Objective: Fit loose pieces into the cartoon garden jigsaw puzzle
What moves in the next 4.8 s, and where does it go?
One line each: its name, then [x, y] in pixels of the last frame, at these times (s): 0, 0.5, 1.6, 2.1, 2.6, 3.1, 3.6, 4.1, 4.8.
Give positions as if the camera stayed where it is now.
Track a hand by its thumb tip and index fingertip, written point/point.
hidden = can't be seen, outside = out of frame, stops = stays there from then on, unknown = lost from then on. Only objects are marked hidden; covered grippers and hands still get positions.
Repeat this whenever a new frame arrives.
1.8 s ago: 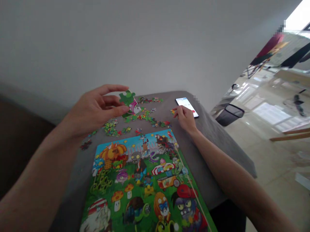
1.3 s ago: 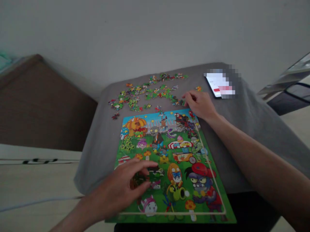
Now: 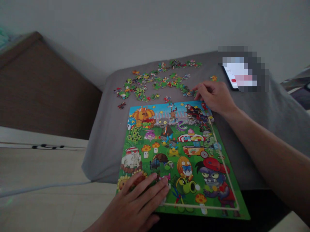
green puzzle section with pink and white cat: [165, 180] [170, 190] hidden hidden [156, 195] [154, 195] [154, 195] [154, 195] hidden
left hand: [153, 204]/[168, 190] [159, 215]/[174, 204] unknown

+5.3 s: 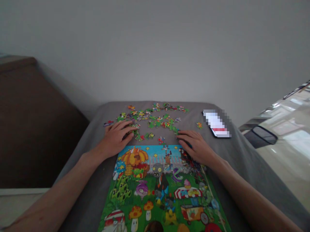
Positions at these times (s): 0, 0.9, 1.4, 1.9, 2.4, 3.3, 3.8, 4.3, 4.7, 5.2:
small white and green puzzle piece: hidden hidden hidden hidden hidden [180, 107] [178, 109] [175, 112] [174, 114] [159, 210]
left hand: [133, 133]/[137, 129] [170, 136]/[169, 125] [163, 123]/[163, 122] [169, 111]/[169, 107] [181, 117]/[182, 112] [182, 112]/[182, 107] unknown
right hand: [181, 141]/[175, 138] [182, 136]/[180, 130] [183, 136]/[182, 129] [183, 135]/[182, 129] [183, 136]/[182, 129] [184, 136]/[182, 129] [184, 136]/[182, 129] [185, 134]/[182, 128] [191, 131]/[185, 127] [189, 137]/[184, 135]

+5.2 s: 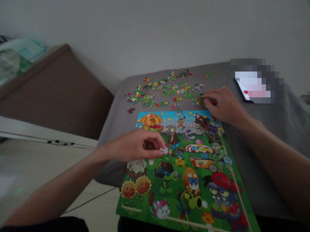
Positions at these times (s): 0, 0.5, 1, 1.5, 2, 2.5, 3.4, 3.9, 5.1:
small white and green puzzle piece: [165, 151] [170, 202] [173, 202] [181, 205] [184, 209] hidden hidden hidden hidden
left hand: [165, 155]/[164, 153] [166, 202]/[174, 201] [170, 200]/[179, 204] [181, 197]/[196, 206] [173, 189]/[194, 219] [179, 215]/[198, 231] [180, 209]/[189, 228] [178, 207]/[189, 203] [131, 193]/[145, 180]
right hand: [205, 102]/[199, 101] [204, 103]/[198, 104] [206, 102]/[199, 103] [207, 102]/[198, 103] [206, 102]/[199, 103] [206, 102]/[199, 103] [205, 103]/[197, 105] [205, 104]/[199, 105] [170, 215]/[163, 211]

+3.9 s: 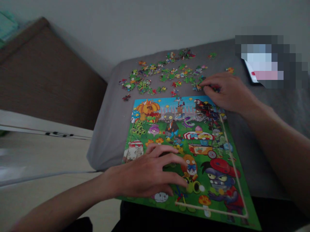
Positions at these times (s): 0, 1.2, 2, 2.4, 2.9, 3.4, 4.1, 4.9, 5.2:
green puzzle piece with mushroom pattern: hidden hidden hidden [165, 124] [178, 103] [174, 104] [175, 105] [169, 109] [168, 110]
small green patterned puzzle piece: hidden hidden hidden hidden hidden hidden [128, 84] [163, 105] [162, 107]
left hand: [174, 190]/[185, 187] [128, 179]/[142, 166] [127, 178]/[142, 166] [116, 116]/[126, 113] [130, 85]/[129, 83] [131, 81]/[132, 81] [130, 80]/[128, 80] [170, 96]/[169, 106] [164, 94]/[172, 104]
right hand: [205, 88]/[199, 89] [166, 198]/[159, 194] [159, 199]/[157, 196] [176, 127]/[165, 129] [187, 103]/[179, 106] [185, 102]/[177, 106] [183, 105]/[177, 109] [170, 112]/[166, 104] [173, 108]/[167, 106]

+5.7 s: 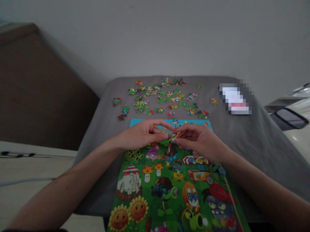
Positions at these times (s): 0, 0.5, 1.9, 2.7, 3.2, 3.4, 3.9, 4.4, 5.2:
green puzzle piece with mushroom pattern: [174, 137] [168, 142] [169, 145] [169, 144] [169, 145] [170, 150] [170, 163] [167, 158] [170, 152]
small green patterned puzzle piece: [165, 135] [149, 174] [158, 167] hidden hidden hidden hidden [157, 168] hidden
left hand: [171, 138]/[174, 134] [151, 176]/[154, 178] [160, 170]/[158, 165] [158, 180]/[156, 163] [157, 185]/[154, 165] [158, 187]/[154, 165] [158, 188]/[150, 167] [159, 183]/[153, 167] [161, 180]/[159, 167]
right hand: [175, 141]/[173, 136] [175, 143]/[167, 140] [174, 145]/[165, 143] [174, 146]/[166, 142] [174, 146]/[165, 144] [173, 150]/[168, 151] [172, 165]/[169, 168] [173, 157]/[168, 160] [175, 153]/[171, 156]

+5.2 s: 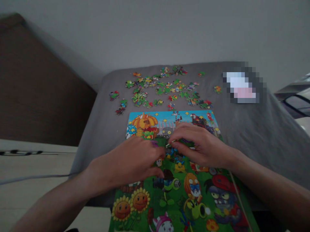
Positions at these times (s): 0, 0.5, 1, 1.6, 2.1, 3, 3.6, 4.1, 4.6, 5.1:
green puzzle piece with mushroom pattern: [169, 144] [169, 145] [169, 145] [169, 145] [168, 147] [160, 164] stops
left hand: [161, 172]/[159, 160] [156, 172]/[156, 165] [147, 179]/[144, 179] [148, 169]/[147, 167] [149, 165]/[146, 161] [151, 170]/[145, 167] [151, 173]/[147, 162] [155, 168]/[143, 155] [149, 120]/[144, 119] [162, 92]/[161, 90]
right hand: [174, 145]/[170, 149] [174, 145]/[170, 147] [174, 145]/[170, 147] [173, 145]/[167, 143] [168, 149]/[167, 146] [161, 168]/[160, 161] [161, 166]/[160, 165] [164, 163]/[157, 158] [163, 174]/[154, 160] [179, 130]/[171, 128]

